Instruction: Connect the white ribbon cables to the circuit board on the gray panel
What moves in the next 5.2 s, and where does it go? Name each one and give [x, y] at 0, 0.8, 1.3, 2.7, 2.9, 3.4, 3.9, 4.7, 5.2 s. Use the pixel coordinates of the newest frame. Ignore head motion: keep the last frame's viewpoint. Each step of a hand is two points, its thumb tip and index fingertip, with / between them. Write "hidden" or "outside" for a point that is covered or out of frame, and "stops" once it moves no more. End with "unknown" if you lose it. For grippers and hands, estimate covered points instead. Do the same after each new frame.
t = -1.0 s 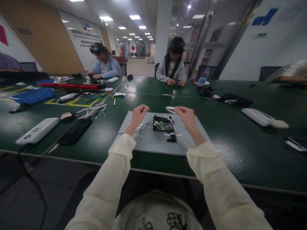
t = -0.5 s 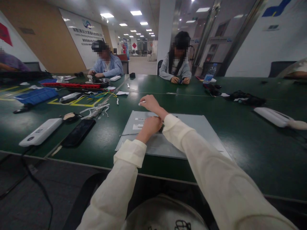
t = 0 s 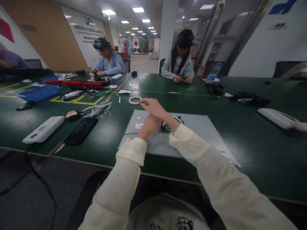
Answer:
short white tape strip: hidden [168, 119] [171, 118] [173, 118] [174, 116] [176, 111] [177, 114] [178, 112] [171, 120]
left hand: [160, 119]/[160, 118] [170, 121]/[171, 108] [172, 120]/[172, 121] [174, 121]/[174, 119] [172, 121]/[173, 125] [172, 120]/[174, 123] [173, 119]/[173, 121] [169, 114]/[168, 115] [167, 116]/[165, 118]
right hand: [143, 105]/[139, 104] [170, 121]/[168, 119] [176, 116]/[173, 117] [179, 115]/[175, 109] [186, 113]/[182, 104] [192, 107]/[192, 104] [180, 112]/[177, 111] [185, 110]/[185, 104] [175, 116]/[173, 122]

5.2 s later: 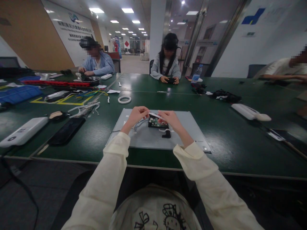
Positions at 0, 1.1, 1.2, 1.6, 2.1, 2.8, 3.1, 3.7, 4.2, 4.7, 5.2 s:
short white tape strip: [155, 116] [149, 110] [148, 111] [148, 110] [147, 111] [147, 113] [147, 113] [148, 110] [148, 108] [148, 109] [147, 112]
left hand: [150, 111]/[150, 114] [149, 106]/[151, 108] [149, 107]/[150, 109] [139, 101]/[144, 103] [148, 104]/[150, 106] [147, 105]/[149, 103] [147, 105]/[149, 102] [144, 102]/[149, 106] [153, 108]/[155, 109] [145, 103]/[148, 103] [147, 104]/[147, 104]
right hand: [158, 111]/[157, 117] [151, 115]/[148, 118] [150, 116]/[147, 120] [150, 116]/[146, 118] [149, 117]/[146, 119] [149, 117]/[146, 121] [149, 117]/[145, 121] [149, 116]/[146, 119] [150, 115]/[147, 119] [149, 117]/[145, 118] [148, 118]/[145, 116]

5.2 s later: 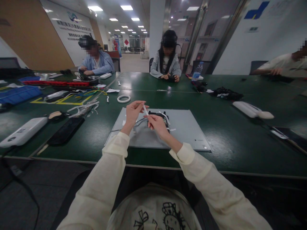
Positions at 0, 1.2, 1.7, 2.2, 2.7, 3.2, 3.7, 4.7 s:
left hand: [145, 103]/[145, 103] [143, 104]/[144, 104] [146, 105]/[147, 105] [145, 103]/[151, 109] [151, 109]/[154, 110] [151, 108]/[153, 111] [151, 108]/[153, 112] [147, 104]/[150, 106]
right hand: [147, 117]/[144, 115] [153, 112]/[150, 117] [145, 117]/[141, 124] [147, 116]/[145, 125] [147, 115]/[149, 127] [146, 116]/[148, 129] [146, 117]/[149, 129] [143, 119]/[146, 127]

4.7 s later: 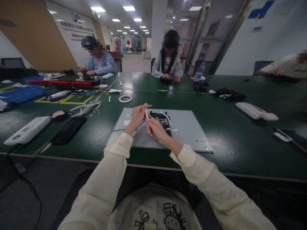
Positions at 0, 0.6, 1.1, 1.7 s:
short white tape strip: [147, 114] [145, 113] [143, 115] [144, 120]
left hand: [148, 105]/[152, 106] [146, 104]/[148, 102] [142, 103]/[145, 103] [146, 111]/[147, 110]
right hand: [145, 119]/[148, 128] [145, 119]/[143, 123] [141, 121]/[136, 125] [138, 134]/[133, 134]

